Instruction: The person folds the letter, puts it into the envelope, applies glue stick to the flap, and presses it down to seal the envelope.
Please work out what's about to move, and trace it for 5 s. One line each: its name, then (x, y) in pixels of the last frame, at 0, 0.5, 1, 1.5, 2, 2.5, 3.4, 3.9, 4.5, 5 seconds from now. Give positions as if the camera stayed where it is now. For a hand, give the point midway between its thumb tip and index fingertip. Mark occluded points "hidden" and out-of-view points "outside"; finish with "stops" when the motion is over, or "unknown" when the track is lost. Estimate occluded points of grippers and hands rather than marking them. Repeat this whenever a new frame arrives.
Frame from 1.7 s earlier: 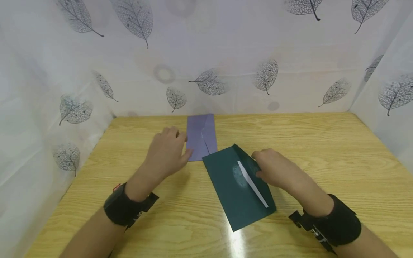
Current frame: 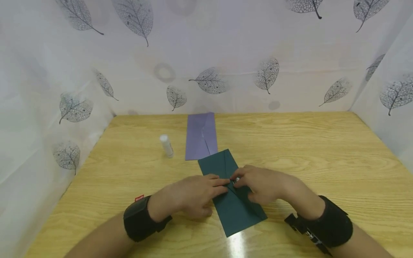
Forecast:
dark green envelope: (232, 191) (232, 191) (232, 191) (232, 191) (232, 191) (232, 191) (232, 191) (230, 188) (225, 176) (228, 172)
left hand: (219, 200) (222, 200) (221, 198) (222, 199) (222, 199) (222, 199) (223, 200) (220, 196) (209, 173) (211, 161)

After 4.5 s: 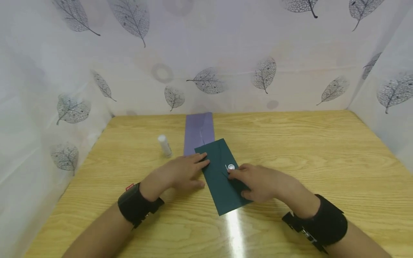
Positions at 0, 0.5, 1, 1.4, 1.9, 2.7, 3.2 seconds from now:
dark green envelope: (223, 176) (226, 172) (226, 173) (231, 171) (240, 156) (242, 142) (244, 135)
left hand: (207, 173) (209, 161) (206, 162) (202, 169) (201, 170) unknown
right hand: (234, 186) (237, 182) (236, 189) (242, 185) (242, 176) (244, 177) (247, 170)

